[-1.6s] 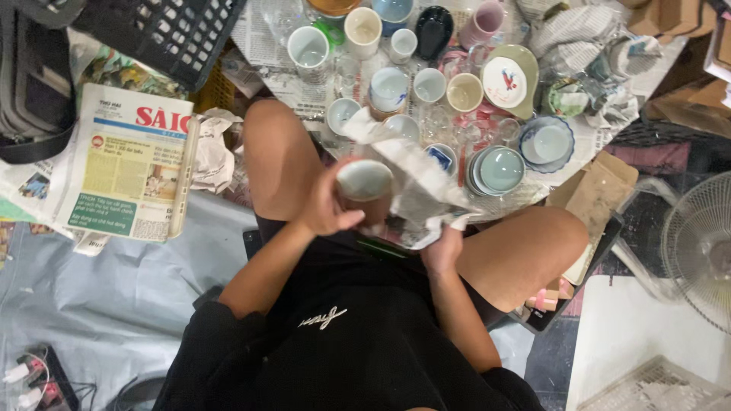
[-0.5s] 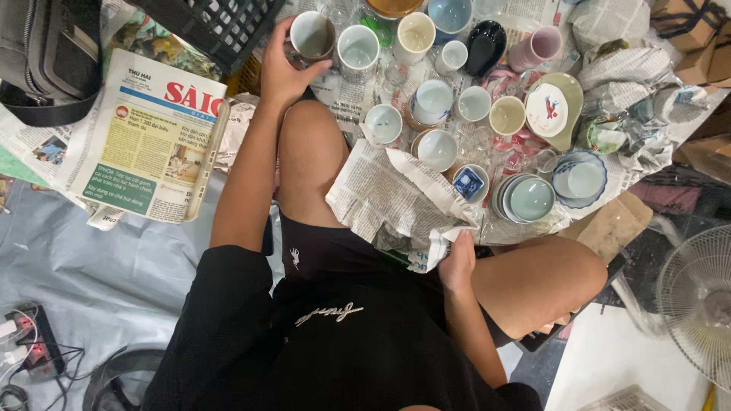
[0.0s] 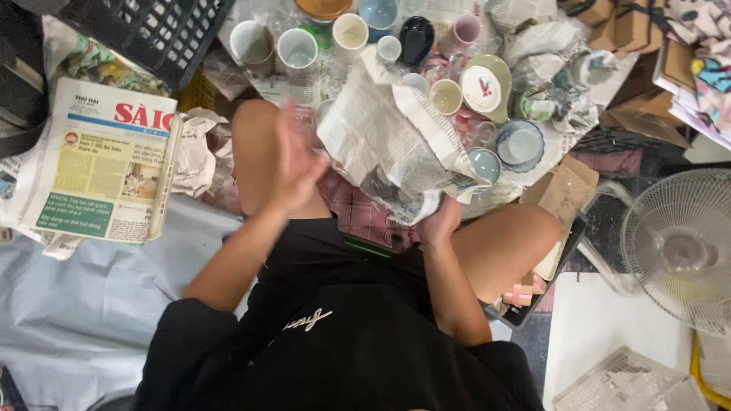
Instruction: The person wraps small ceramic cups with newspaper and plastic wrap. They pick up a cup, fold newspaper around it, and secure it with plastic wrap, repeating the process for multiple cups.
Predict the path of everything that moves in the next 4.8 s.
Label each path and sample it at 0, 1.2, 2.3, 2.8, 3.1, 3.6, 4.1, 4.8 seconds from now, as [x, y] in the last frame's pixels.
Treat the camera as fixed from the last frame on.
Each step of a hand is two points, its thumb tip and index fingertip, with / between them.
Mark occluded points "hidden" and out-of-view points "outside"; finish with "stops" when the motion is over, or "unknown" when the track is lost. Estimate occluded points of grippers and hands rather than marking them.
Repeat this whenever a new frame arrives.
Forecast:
newspaper piece with blue lettering: [394, 143] [424, 126] [426, 160] [406, 152] [409, 154] [421, 172] [429, 173] [412, 168]
left hand: [322, 155]/[299, 112] [391, 116]/[396, 114] [400, 145]/[394, 148] [375, 112]/[376, 110] [386, 123]/[390, 111] [396, 153]/[391, 145] [394, 156]/[396, 157] [394, 148]/[389, 142]
right hand: [452, 190]/[442, 173] [469, 154]/[462, 150] [481, 153]/[479, 149] [450, 158]/[452, 143] [460, 161]/[472, 143] [476, 155]/[486, 148] [439, 194]/[466, 140] [479, 171]/[457, 164]

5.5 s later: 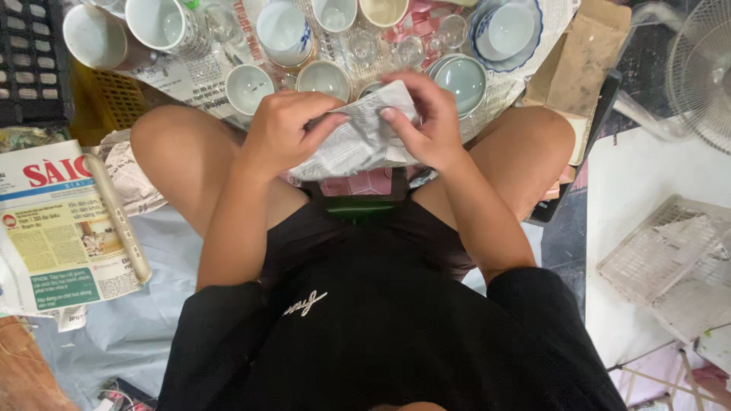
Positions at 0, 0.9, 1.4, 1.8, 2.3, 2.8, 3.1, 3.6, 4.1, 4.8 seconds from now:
newspaper piece with blue lettering: [356, 135] [335, 67] [353, 79] [363, 103] [348, 108] [334, 98] [352, 96] [359, 63] [359, 101] [354, 118]
left hand: [347, 119]/[339, 110] [325, 85]/[322, 72] [317, 81]/[322, 74] [297, 94]/[311, 103] [286, 93]/[297, 89] [311, 79]/[308, 73] [329, 97]/[320, 91] [332, 88]/[329, 70] [316, 87]/[322, 94] [340, 115]/[344, 88]
right hand: [385, 110]/[389, 81] [377, 113]/[393, 45] [398, 66]/[396, 49] [417, 85]/[402, 87] [387, 93]/[398, 80] [365, 92]/[364, 88] [390, 73]/[388, 66] [378, 79]/[383, 82] [398, 96]/[379, 98] [380, 113]/[356, 120]

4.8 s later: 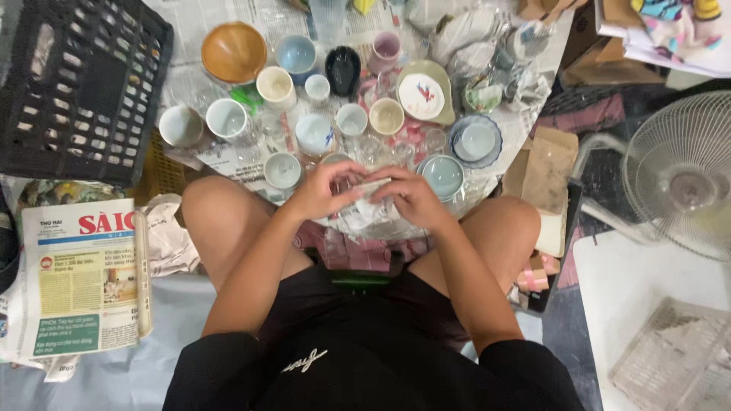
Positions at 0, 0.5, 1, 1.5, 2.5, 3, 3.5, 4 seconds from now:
newspaper piece with blue lettering: [371, 196] [374, 193] [378, 177] [374, 179] [374, 181] [376, 179] [240, 150] hidden
left hand: [361, 193]/[366, 175] [361, 190]/[362, 178] [366, 178]/[364, 164] [348, 174]/[358, 179] [363, 174]/[363, 171] [367, 186]/[366, 176] [220, 156]/[222, 135] outside
right hand: [391, 195]/[373, 197] [384, 192]/[384, 165] [389, 189]/[396, 148] [397, 174]/[387, 165] [387, 172]/[387, 165] [389, 180]/[384, 174] [335, 198]/[322, 178] [285, 264]/[271, 258]

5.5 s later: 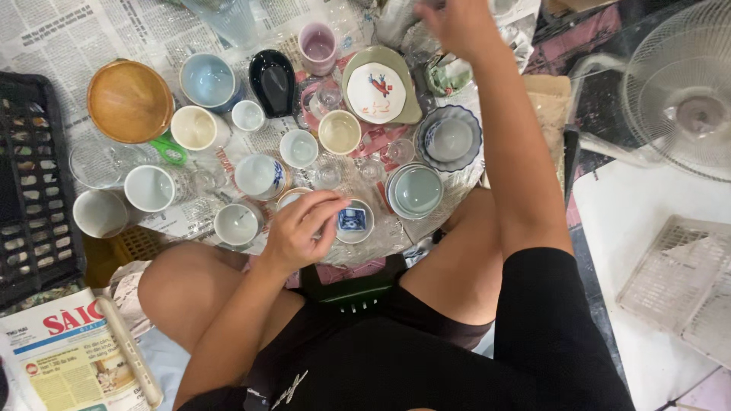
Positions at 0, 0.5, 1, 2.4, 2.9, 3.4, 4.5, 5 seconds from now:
newspaper piece with green colour photo: hidden hidden hidden [321, 241] [323, 253] [329, 246] [310, 242] [315, 227]
left hand: [335, 212]/[344, 199] [340, 216]/[354, 201] [319, 221]/[333, 184] [317, 208]/[328, 180] [314, 207]/[326, 183] [316, 209]/[330, 194] [293, 210]/[310, 205] [278, 205]/[297, 198]

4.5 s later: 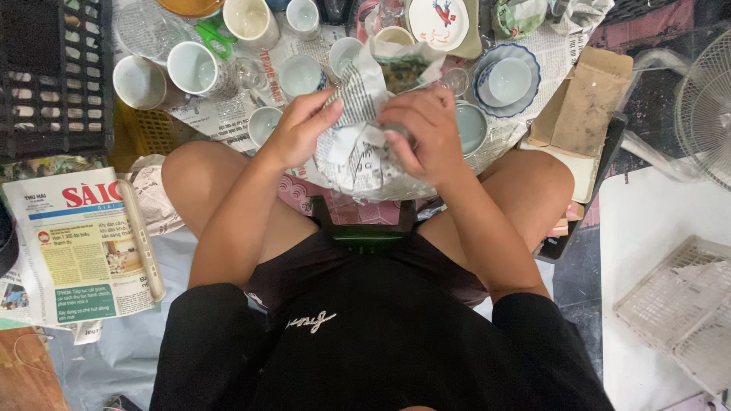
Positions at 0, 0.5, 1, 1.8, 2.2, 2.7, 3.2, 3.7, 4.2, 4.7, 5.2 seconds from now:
newspaper piece with green colour photo: [371, 120] [373, 111] [273, 48] [325, 81] [332, 87] [346, 90] [353, 92] [376, 115] [400, 78] [396, 67] [422, 79]
white saucer with colourful pattern: hidden [394, 132] [477, 42] [462, 19] [457, 16] [449, 23] stops
left hand: [342, 107]/[357, 111] [328, 99]/[344, 102] [190, 49]/[219, 36] [262, 63]/[282, 80] [274, 66]/[293, 85] [287, 73]/[313, 81] [301, 72]/[318, 92] [336, 96]/[333, 107] [373, 99]/[358, 43] [313, 78]/[294, 29] [337, 111]/[346, 98]
right hand: [383, 138]/[380, 125] [405, 114]/[408, 112] [527, 36]/[518, 50] [498, 21]/[501, 29] [492, 26]/[501, 16] [467, 46]/[477, 38] [461, 56]/[471, 50] [404, 126]/[433, 50] [430, 87]/[421, 68] [443, 90]/[432, 71] [465, 93]/[535, 42]

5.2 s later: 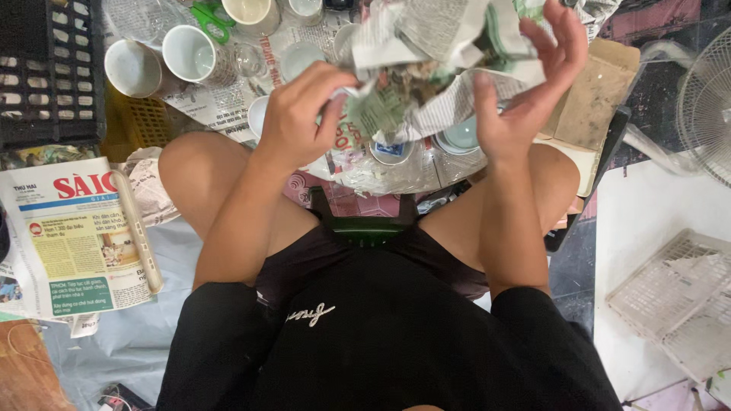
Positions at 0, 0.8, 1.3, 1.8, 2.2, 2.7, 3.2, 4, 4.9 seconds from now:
newspaper piece with green colour photo: [428, 63] [363, 136] [385, 153] [405, 112] [397, 101] [384, 102] [396, 117] [390, 115] [407, 134]
left hand: [338, 95]/[348, 82] [303, 60]/[285, 54] [334, 135]/[331, 103] [329, 109]/[334, 81] [322, 101]/[314, 76] [301, 65]/[296, 40] [299, 102]/[300, 102] [371, 122]/[354, 86] [358, 127]/[355, 103]
right hand: [472, 79]/[550, 24] [434, 115]/[438, 111] [423, 111]/[424, 112] [470, 60]/[465, 76] [486, 51]/[475, 64] [477, 71]/[481, 40] [499, 61]/[498, 71] [432, 108]/[467, 64] [495, 60]/[483, 61]

